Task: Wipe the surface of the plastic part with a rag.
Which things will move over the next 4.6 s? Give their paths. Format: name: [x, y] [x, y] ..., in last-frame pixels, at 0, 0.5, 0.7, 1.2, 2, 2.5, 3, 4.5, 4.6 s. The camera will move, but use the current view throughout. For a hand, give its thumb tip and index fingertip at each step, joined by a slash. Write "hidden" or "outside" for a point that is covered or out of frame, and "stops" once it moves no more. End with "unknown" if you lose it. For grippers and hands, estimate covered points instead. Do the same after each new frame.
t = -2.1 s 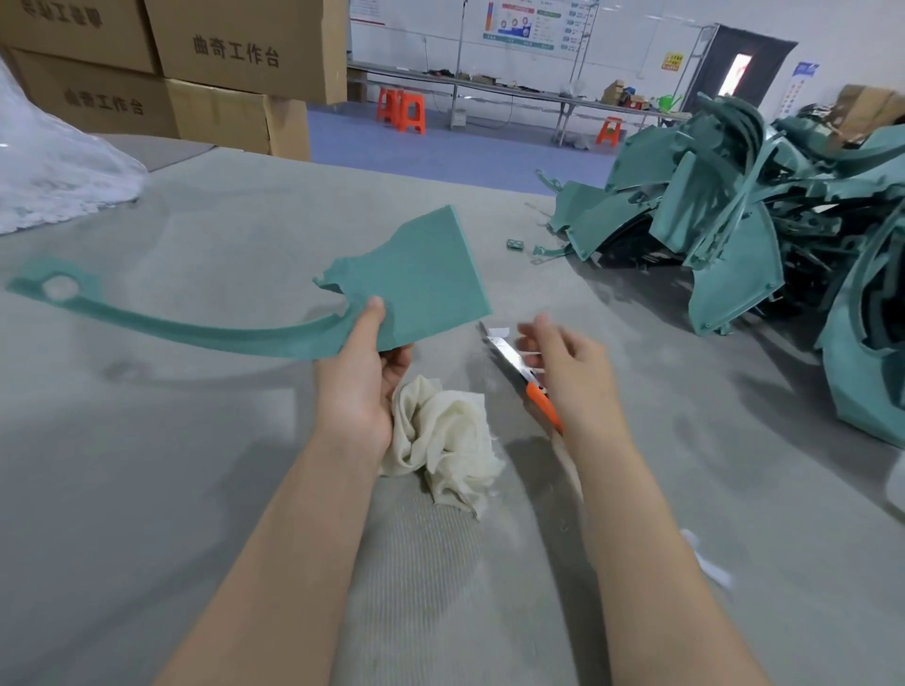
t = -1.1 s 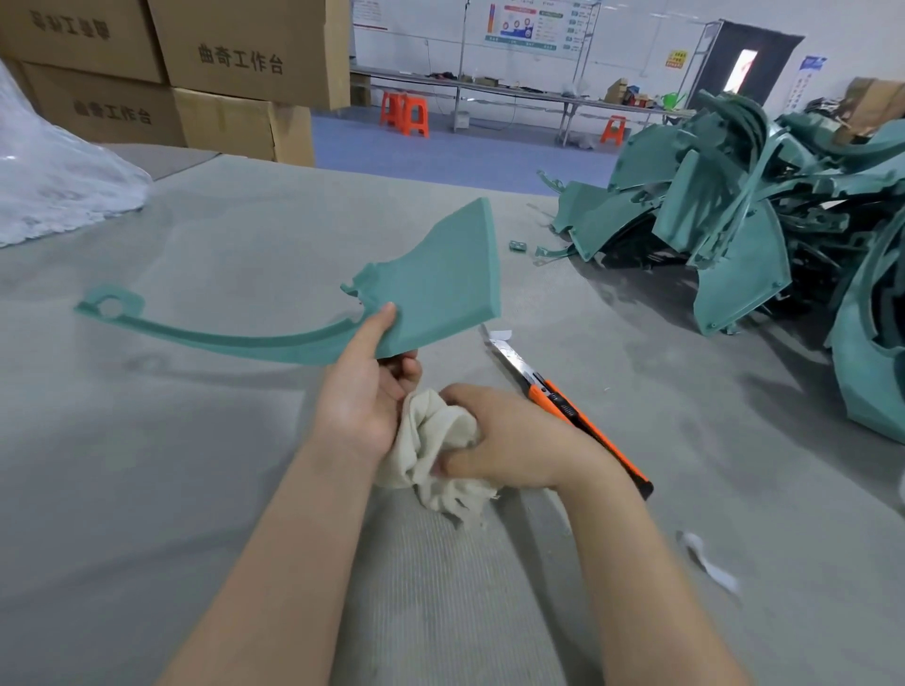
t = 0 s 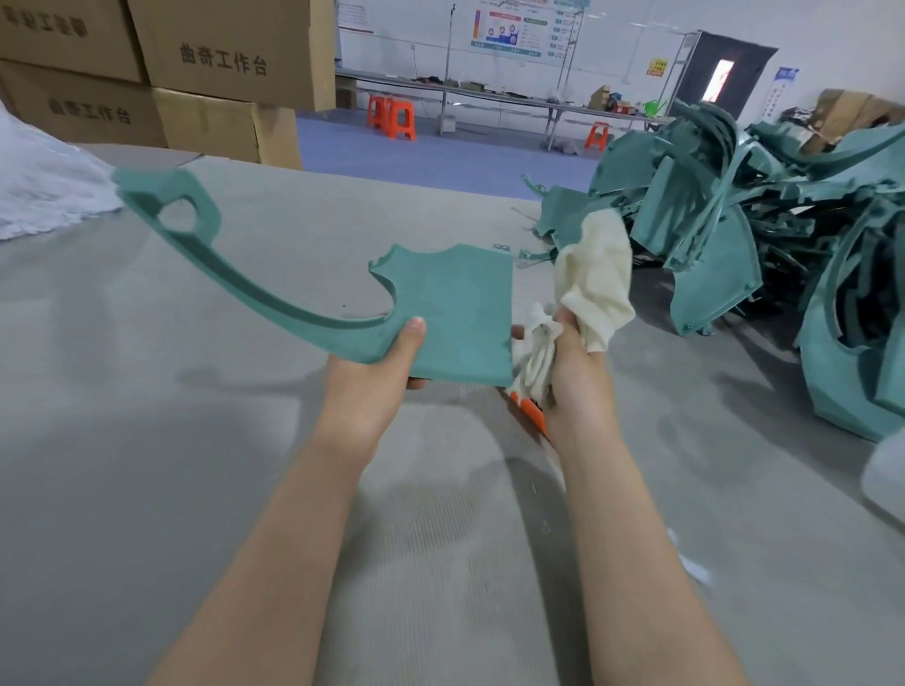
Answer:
green plastic part: [428, 311] [430, 319] [423, 307] [389, 296] [331, 285] [331, 291] [329, 293] [409, 342] [401, 312]
cream cloth rag: [587, 290] [525, 333] [518, 335] [574, 332] [475, 362] [473, 350] [513, 349] [514, 302] [452, 319]
left hand: [417, 314]/[415, 308] [421, 324]/[419, 317] [437, 316]/[439, 302] [413, 305]/[409, 290] [365, 282]/[364, 270] [362, 288]/[358, 273] [360, 288]/[351, 272] [446, 350]/[458, 339] [449, 329]/[478, 327]
right hand: [556, 310]/[537, 318] [516, 313]/[502, 307] [519, 313]/[500, 304] [598, 304]/[577, 305] [486, 293]/[445, 321] [429, 353]/[432, 334] [541, 287]/[503, 304] [539, 281]/[558, 242] [497, 295]/[481, 262]

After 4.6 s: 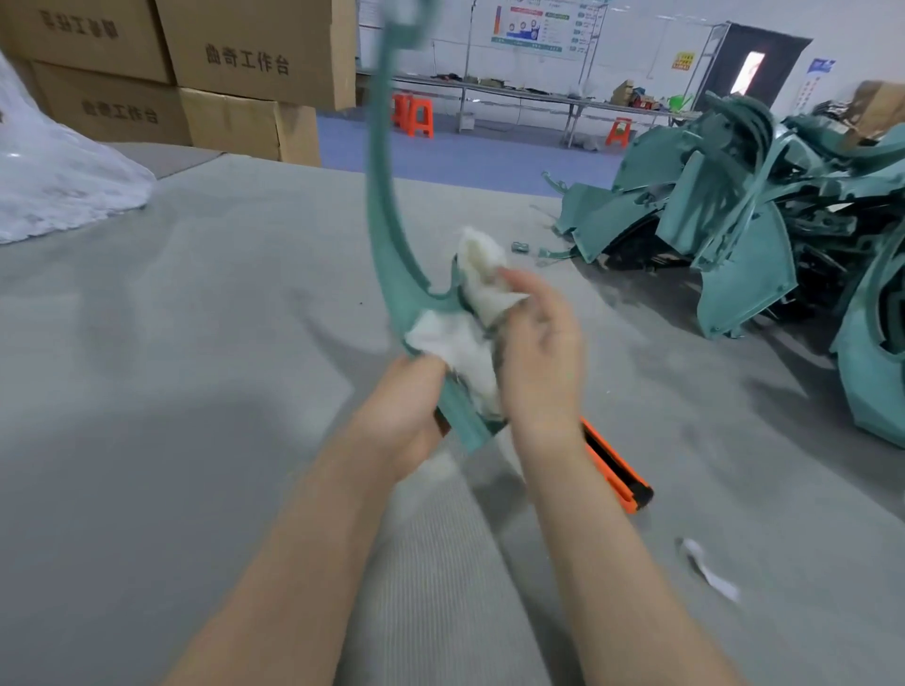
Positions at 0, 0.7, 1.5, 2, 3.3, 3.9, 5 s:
green plastic part: [419, 311] [369, 291] [410, 323] [423, 290] [444, 346] [431, 345] [468, 293]
cream cloth rag: [471, 318] [420, 315] [441, 297] [381, 327] [491, 360] [505, 367] [520, 352]
left hand: [467, 329]/[498, 327] [366, 270]/[444, 297] [408, 291]/[464, 289] [381, 283]/[438, 294] [440, 298]/[485, 323] [418, 293]/[466, 314] [473, 318]/[478, 309]
right hand: [517, 294]/[501, 260] [402, 364]/[395, 318] [460, 308]/[463, 259] [405, 352]/[413, 296] [497, 316]/[483, 336] [494, 322]/[495, 344] [539, 309]/[525, 354]

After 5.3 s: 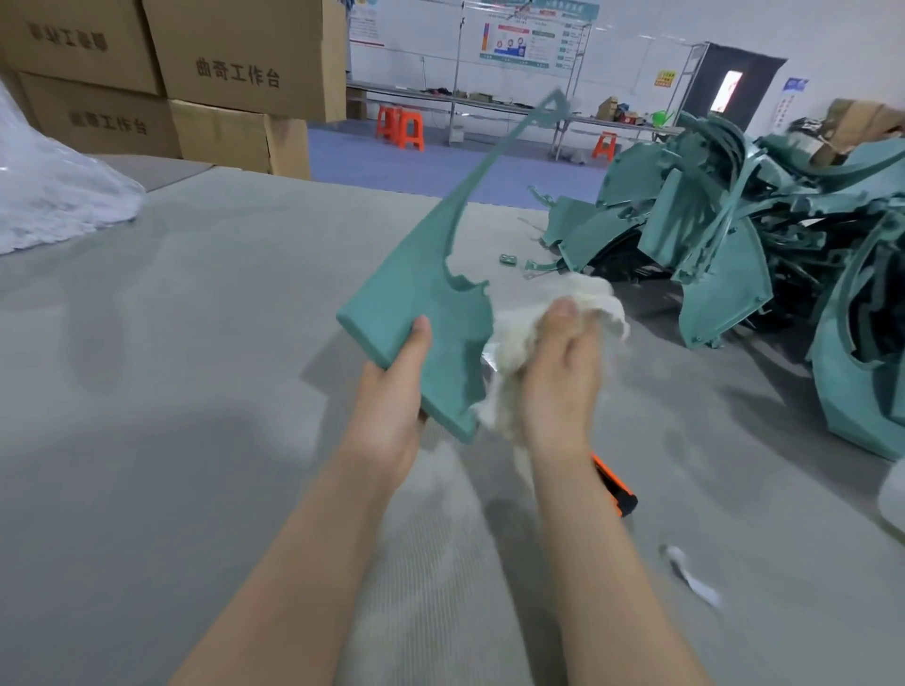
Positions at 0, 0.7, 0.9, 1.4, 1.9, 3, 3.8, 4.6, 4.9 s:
green plastic part: [428, 300] [404, 304] [415, 327] [442, 346] [445, 357] [471, 326] [407, 295] [424, 304] [400, 334]
cream cloth rag: [526, 339] [441, 337] [479, 292] [482, 292] [471, 294] [541, 335] [458, 292] [374, 290] [420, 275]
left hand: [426, 316]/[441, 311] [390, 301]/[439, 304] [428, 330]/[447, 322] [445, 359]/[454, 357] [442, 361]/[452, 363] [491, 412]/[532, 329] [420, 306]/[466, 307] [343, 303]/[402, 290] [356, 303]/[429, 294]
right hand: [564, 296]/[525, 329] [461, 345]/[454, 307] [493, 294]/[491, 259] [517, 260]/[496, 304] [519, 269]/[501, 312] [524, 283]/[489, 306] [445, 322]/[428, 306] [361, 366]/[351, 312] [458, 297]/[448, 264]

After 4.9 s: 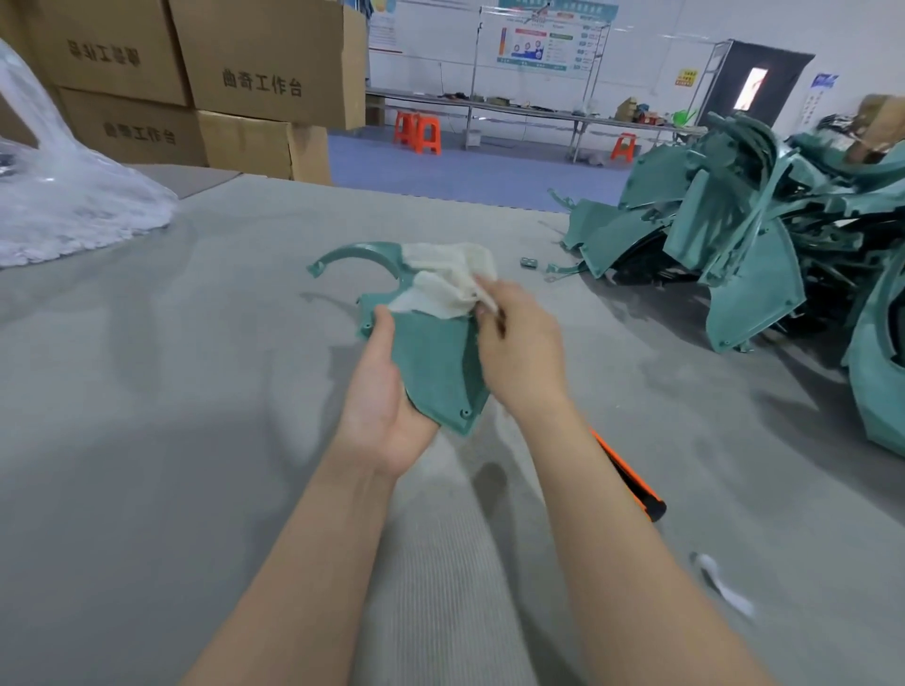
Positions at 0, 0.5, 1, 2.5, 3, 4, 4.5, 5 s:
green plastic part: [428, 337] [423, 298] [440, 302] [436, 341] [446, 321] [437, 311] [499, 265] [492, 247]
cream cloth rag: [447, 279] [440, 366] [470, 344] [445, 303] [506, 335] [461, 336] [402, 340] [430, 299]
left hand: [385, 306]/[457, 298] [391, 294]/[482, 321] [414, 306]/[485, 314] [420, 312]/[485, 320] [417, 313]/[468, 312] [413, 311]/[479, 313] [458, 363]/[491, 352] [456, 380]/[469, 374]
right hand: [485, 301]/[475, 267] [430, 379]/[435, 358] [499, 372]/[495, 358] [475, 323]/[478, 337] [510, 321]/[509, 335] [467, 344]/[475, 366] [431, 326]/[424, 289] [458, 263]/[458, 303]

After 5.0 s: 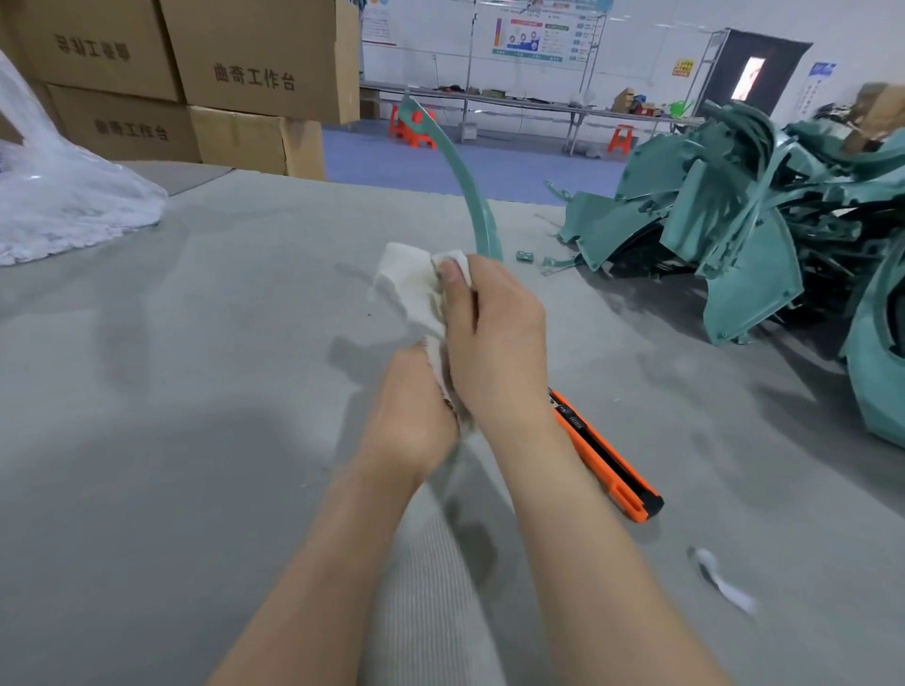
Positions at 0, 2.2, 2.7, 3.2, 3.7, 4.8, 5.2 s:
green plastic part: [485, 240] [440, 301] [481, 325] [414, 283] [411, 281] [433, 290] [425, 273]
cream cloth rag: [421, 294] hidden hidden [465, 360] [452, 383] [494, 366] [574, 370]
left hand: [450, 377]/[462, 370] [422, 303]/[436, 299] [443, 319]/[461, 310] [422, 308]/[446, 298] [415, 302]/[441, 302] [430, 304]/[450, 297] [407, 290]/[424, 272]

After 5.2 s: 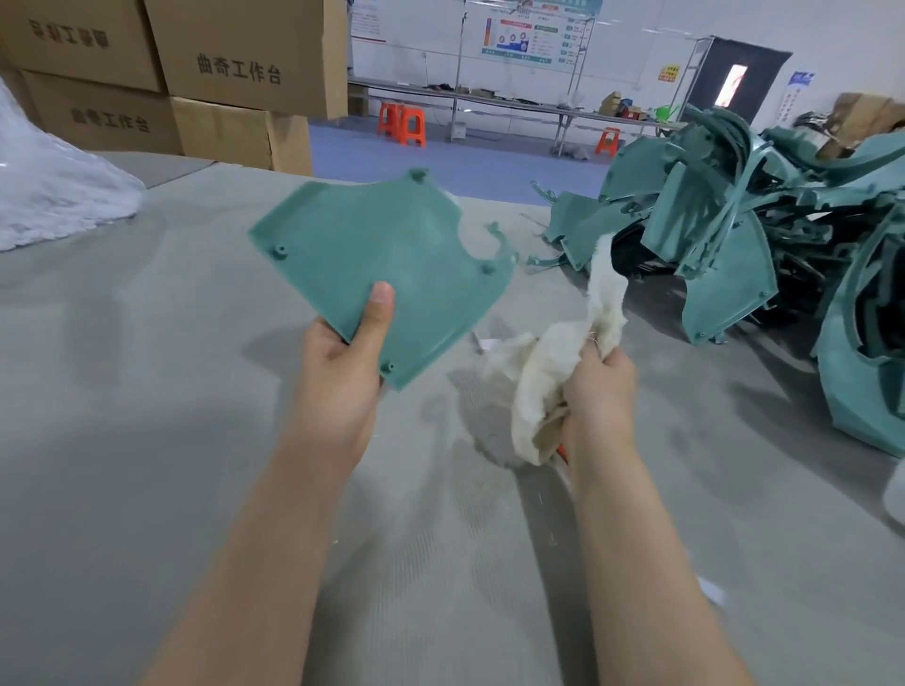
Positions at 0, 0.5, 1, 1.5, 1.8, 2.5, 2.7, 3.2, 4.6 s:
green plastic part: [403, 269] [395, 264] [415, 272] [389, 259] [366, 255] [458, 309] [450, 318] [413, 328] [391, 328]
cream cloth rag: [554, 368] [483, 408] [507, 394] [484, 312] [456, 293] [483, 404] [515, 418] [546, 334] [468, 328]
left hand: [385, 285]/[402, 268] [384, 279]/[412, 265] [407, 291]/[426, 288] [405, 292]/[444, 277] [363, 276]/[423, 247] [502, 391]/[476, 310] [448, 316]/[386, 277] [393, 307]/[419, 303] [358, 289]/[417, 300]
right hand: [575, 335]/[559, 339] [488, 309]/[466, 325] [564, 313]/[541, 327] [400, 325]/[414, 263] [361, 320]/[402, 246] [481, 314]/[473, 314] [518, 328]/[502, 321] [594, 270]/[566, 271] [426, 365]/[420, 312]

